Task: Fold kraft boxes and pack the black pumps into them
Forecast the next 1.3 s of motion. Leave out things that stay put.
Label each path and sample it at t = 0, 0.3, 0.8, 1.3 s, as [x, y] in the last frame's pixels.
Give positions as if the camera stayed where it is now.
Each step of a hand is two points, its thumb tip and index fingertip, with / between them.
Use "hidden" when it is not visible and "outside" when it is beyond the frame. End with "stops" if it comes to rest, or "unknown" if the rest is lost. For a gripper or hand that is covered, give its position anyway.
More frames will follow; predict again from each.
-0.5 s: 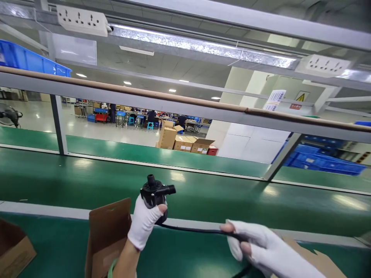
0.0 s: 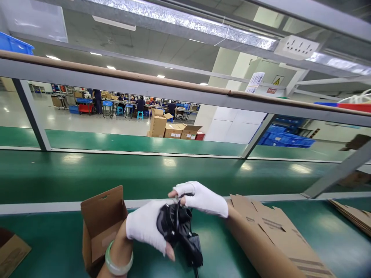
black pump with power cord: [172, 221] [166, 205] [96, 225] hidden
left hand: [178, 265]/[182, 220] [185, 229]/[169, 196] [88, 246]/[80, 219] [90, 252]/[89, 222]
right hand: [178, 203]/[168, 200] [178, 224]/[165, 184] [100, 229]/[93, 215] [103, 254]/[105, 252]

